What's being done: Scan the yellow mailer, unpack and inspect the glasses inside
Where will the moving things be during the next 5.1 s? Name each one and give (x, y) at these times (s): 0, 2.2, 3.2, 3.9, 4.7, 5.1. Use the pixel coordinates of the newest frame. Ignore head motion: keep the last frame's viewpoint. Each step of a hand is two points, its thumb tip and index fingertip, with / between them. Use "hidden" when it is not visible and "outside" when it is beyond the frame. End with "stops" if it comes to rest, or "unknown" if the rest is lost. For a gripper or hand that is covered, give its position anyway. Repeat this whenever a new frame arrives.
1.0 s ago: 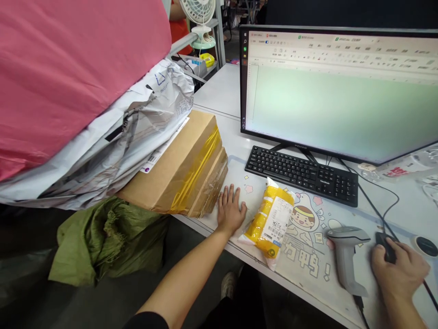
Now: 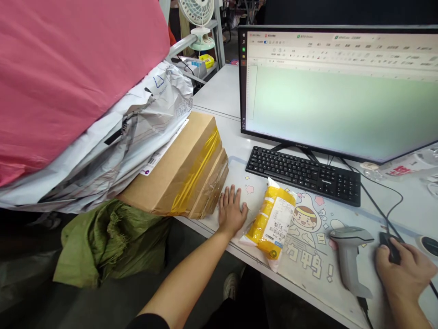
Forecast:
right hand: (381, 245)/(392, 241) (379, 244)/(401, 239) (381, 244)/(397, 237) unknown

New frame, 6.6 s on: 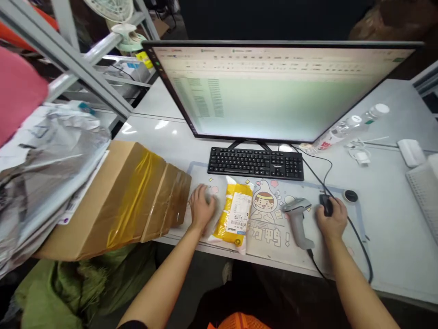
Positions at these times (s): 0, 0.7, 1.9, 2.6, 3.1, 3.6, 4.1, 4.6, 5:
left hand: (210, 195)/(208, 186) (292, 184)/(294, 171) (295, 183)/(296, 171) (294, 184)/(296, 171) (295, 184)/(298, 172) (222, 185)/(225, 177) (207, 197)/(204, 187) stops

